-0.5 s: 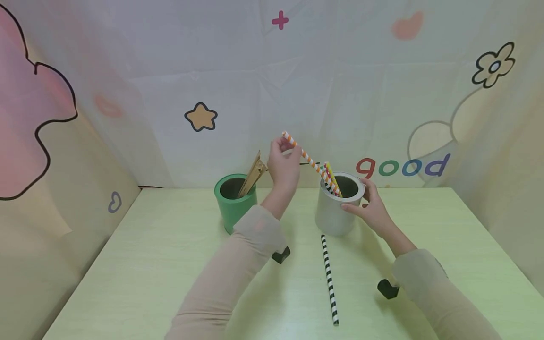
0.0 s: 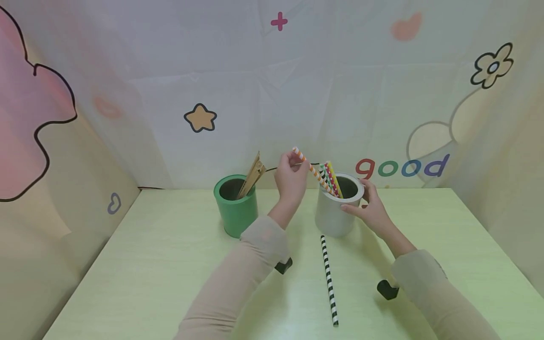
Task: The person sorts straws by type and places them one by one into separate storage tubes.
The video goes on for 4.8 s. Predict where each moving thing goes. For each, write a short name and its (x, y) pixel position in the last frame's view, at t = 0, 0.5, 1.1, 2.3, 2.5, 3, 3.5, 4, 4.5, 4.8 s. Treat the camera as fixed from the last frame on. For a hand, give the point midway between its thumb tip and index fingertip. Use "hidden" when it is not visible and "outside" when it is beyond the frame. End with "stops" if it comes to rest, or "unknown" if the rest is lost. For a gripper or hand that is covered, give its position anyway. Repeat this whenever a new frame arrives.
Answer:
orange and white striped straw: (321, 180) (328, 188) (331, 190) hidden hidden hidden hidden hidden hidden hidden
black and white striped straw: (329, 280) (329, 280) (329, 280) (329, 280) (329, 280) (329, 280) (324, 279) (308, 276) (309, 270) (313, 261)
left hand: (305, 159) (314, 170) (319, 176) (319, 215) (322, 223) (327, 237) (323, 241) (319, 244) (324, 242) (330, 234)

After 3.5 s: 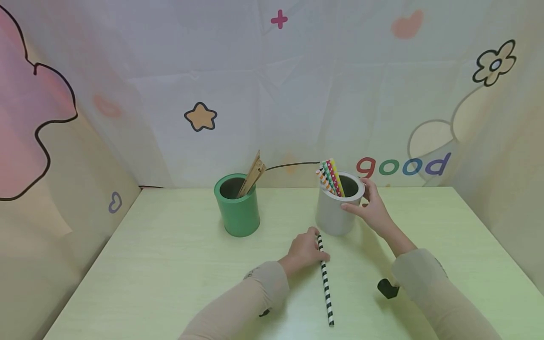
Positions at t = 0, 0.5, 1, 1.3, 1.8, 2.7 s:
black and white striped straw: (325, 278) (308, 275) (310, 269) (314, 260) (316, 215) (307, 167)
left hand: (323, 240) (319, 243) (325, 241) (331, 233) (323, 186) (295, 154)

